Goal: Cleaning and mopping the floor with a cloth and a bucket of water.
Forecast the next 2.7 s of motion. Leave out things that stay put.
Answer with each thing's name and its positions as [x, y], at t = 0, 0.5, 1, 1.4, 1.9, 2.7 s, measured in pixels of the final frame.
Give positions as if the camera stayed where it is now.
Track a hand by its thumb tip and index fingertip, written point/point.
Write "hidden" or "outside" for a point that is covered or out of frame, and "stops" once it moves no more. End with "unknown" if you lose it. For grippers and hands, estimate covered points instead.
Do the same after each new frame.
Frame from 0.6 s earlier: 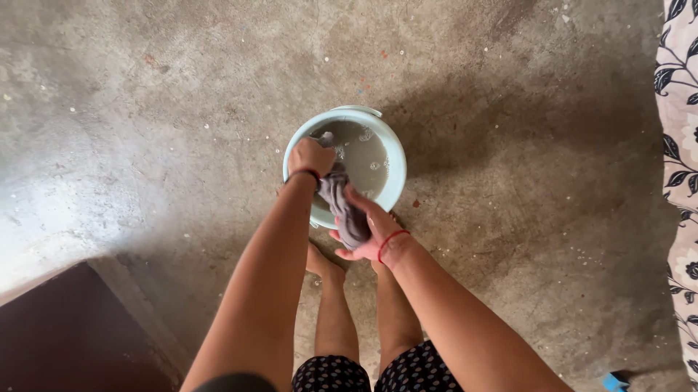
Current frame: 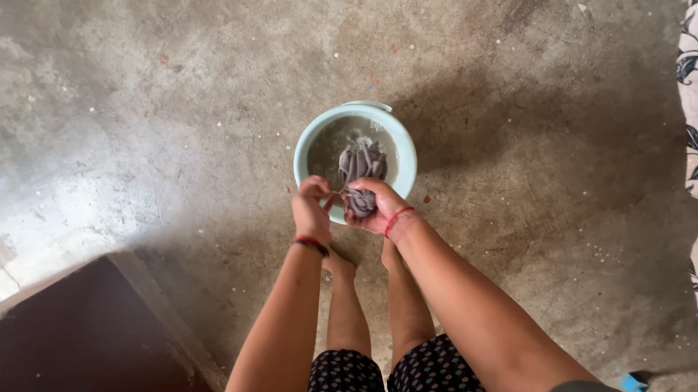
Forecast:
grey wet cloth: [361, 180] [355, 189] [357, 197] [365, 201] outside outside
left hand: [325, 186]/[328, 182] [317, 140]/[348, 143] [369, 176]/[370, 170] [384, 176]/[359, 140] outside unknown
right hand: [355, 185]/[349, 189] [367, 192]/[334, 191] [337, 204]/[342, 207] [350, 206]/[352, 208] outside outside

